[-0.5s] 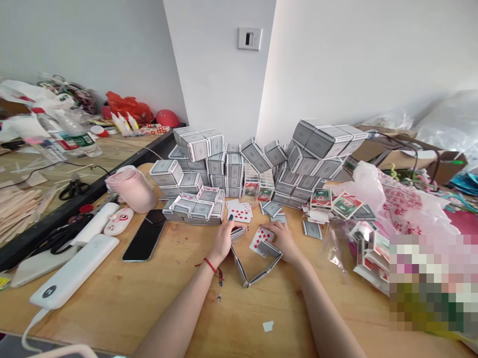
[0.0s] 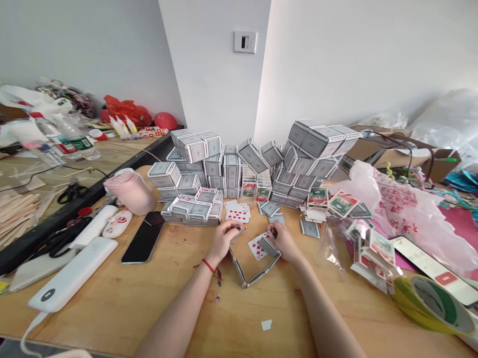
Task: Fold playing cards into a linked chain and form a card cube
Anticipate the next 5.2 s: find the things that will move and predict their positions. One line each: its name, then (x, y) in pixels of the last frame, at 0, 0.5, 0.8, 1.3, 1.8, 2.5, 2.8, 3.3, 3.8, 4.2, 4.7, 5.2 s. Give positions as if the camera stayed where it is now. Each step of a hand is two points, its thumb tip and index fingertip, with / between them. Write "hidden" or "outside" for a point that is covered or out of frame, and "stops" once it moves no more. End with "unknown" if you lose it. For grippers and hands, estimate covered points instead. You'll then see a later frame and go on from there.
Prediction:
red-pip playing card: (258, 246) (263, 225) (269, 221) (259, 222) (255, 227) stops
left hand: (238, 228)/(244, 227) (240, 233)/(244, 228) (241, 228)/(241, 223) (242, 228)/(242, 223) (242, 229)/(243, 224) (244, 232)/(247, 230) (245, 232)/(248, 230) (247, 233)/(249, 231) (247, 233)/(249, 233) (246, 234)/(247, 232) (241, 227)/(246, 223) (239, 224)/(246, 224)
right hand: (269, 237)/(268, 235) (273, 224)/(276, 228) (278, 220)/(278, 226) (266, 227)/(268, 227) (269, 228)/(264, 229) (266, 234)/(257, 232) (266, 233)/(256, 233) (267, 232)/(259, 231) (267, 233)/(257, 232) (265, 233)/(256, 232) (267, 229)/(261, 228) (267, 231)/(259, 230)

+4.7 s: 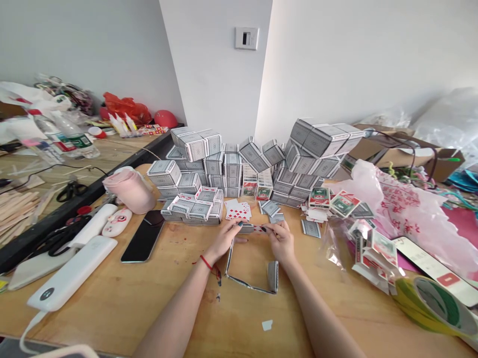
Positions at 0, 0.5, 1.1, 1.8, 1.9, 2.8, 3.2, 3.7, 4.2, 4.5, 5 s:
linked chain of folded playing cards: (243, 283) (242, 282) (243, 281) (244, 284) (245, 285) (254, 286) (250, 296) (253, 299) (256, 297) (256, 297) (255, 300)
left hand: (242, 227)/(247, 223) (240, 224)/(247, 223) (241, 224)/(249, 224) (244, 225)/(249, 221) (244, 225)/(250, 220) (245, 225)/(248, 217) (251, 232)/(255, 227) (255, 236)/(251, 234) (253, 240)/(250, 239) (254, 240)/(253, 239) (253, 236)/(255, 237)
right hand: (268, 229)/(262, 228) (268, 230)/(260, 230) (265, 234)/(256, 230) (261, 234)/(254, 224) (258, 235)/(253, 222) (253, 235)/(246, 225) (261, 228)/(259, 229) (254, 233)/(255, 238) (255, 242)/(244, 237) (257, 241)/(249, 241) (255, 240)/(249, 246)

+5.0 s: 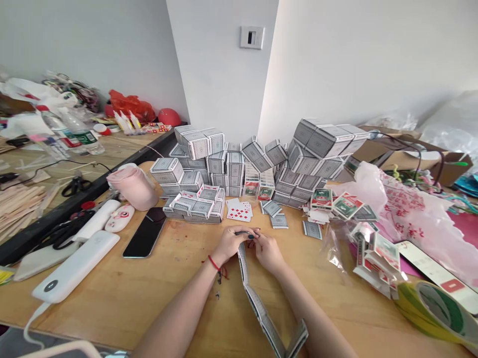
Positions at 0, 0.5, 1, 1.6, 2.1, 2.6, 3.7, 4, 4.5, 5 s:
linked chain of folded playing cards: (254, 299) (258, 295) (240, 299) (243, 302) (243, 301) (259, 280) (250, 270) (246, 276) (249, 276) (250, 277)
left hand: (254, 236)/(256, 236) (253, 230)/(256, 230) (248, 228)/(255, 223) (250, 227)/(256, 226) (244, 233)/(251, 220) (233, 221)/(237, 214) (232, 223)/(242, 219) (230, 220)/(244, 220) (235, 226)/(247, 224) (235, 225)/(244, 223)
right hand: (256, 239)/(250, 245) (254, 234)/(250, 243) (248, 237)/(253, 226) (252, 236)/(256, 225) (261, 233)/(256, 226) (276, 234)/(264, 234) (284, 223)/(281, 217) (271, 225)/(262, 225) (274, 229)/(261, 234) (280, 220)/(283, 216)

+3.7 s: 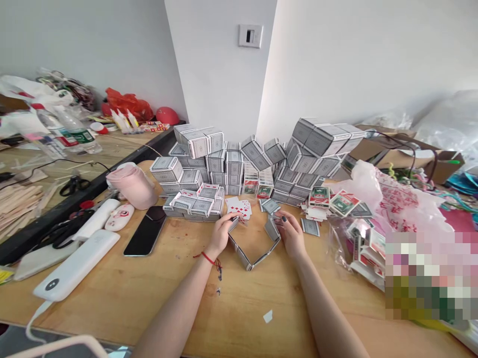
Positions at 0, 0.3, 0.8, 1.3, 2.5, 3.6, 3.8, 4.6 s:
folded grey-backed card: (276, 215) (276, 215) (276, 215) (274, 215) (262, 217) (263, 223) (263, 224) (259, 223)
right hand: (283, 220)/(280, 214) (271, 223)/(261, 223) (273, 226)/(260, 231) (279, 218)/(282, 214) (265, 225)/(263, 227) (264, 230)/(262, 232) (264, 230)/(262, 232) (261, 230)/(258, 230)

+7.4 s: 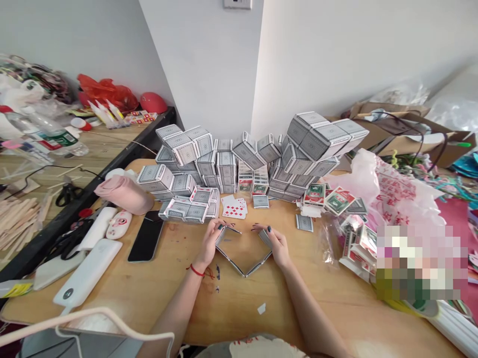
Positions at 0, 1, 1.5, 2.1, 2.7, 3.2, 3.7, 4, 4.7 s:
linked chain of folded playing cards: (245, 274) (248, 281) (249, 282) (251, 280) (249, 279) (244, 287) (246, 285) (246, 287) (246, 289)
red-pip playing card: (235, 211) (235, 211) (235, 211) (235, 211) (235, 213) (239, 221) (247, 235) stops
left hand: (221, 229)/(227, 226) (228, 237)/(236, 232) (226, 241)/(236, 235) (225, 243)/(231, 243) (220, 244)/(225, 247) (232, 227)/(229, 221) (238, 237)/(237, 241) (234, 236)/(234, 241) (239, 237)/(241, 241)
right hand: (269, 230)/(256, 228) (270, 230)/(256, 237) (263, 240)/(256, 238) (269, 220)/(261, 222) (240, 223)/(237, 209) (248, 228)/(241, 210) (269, 247)/(258, 237) (269, 246)/(259, 237) (268, 244)/(260, 236)

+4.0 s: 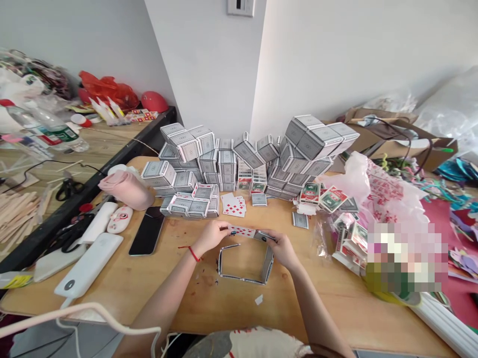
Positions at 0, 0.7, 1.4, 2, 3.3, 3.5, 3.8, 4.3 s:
linked chain of folded playing cards: (244, 278) (244, 280) (244, 279) (243, 280) (243, 282) (241, 282) (243, 286) (242, 288)
left hand: (233, 231)/(233, 236) (238, 232)/(240, 236) (240, 230)/(243, 231) (240, 232)/(246, 233) stops

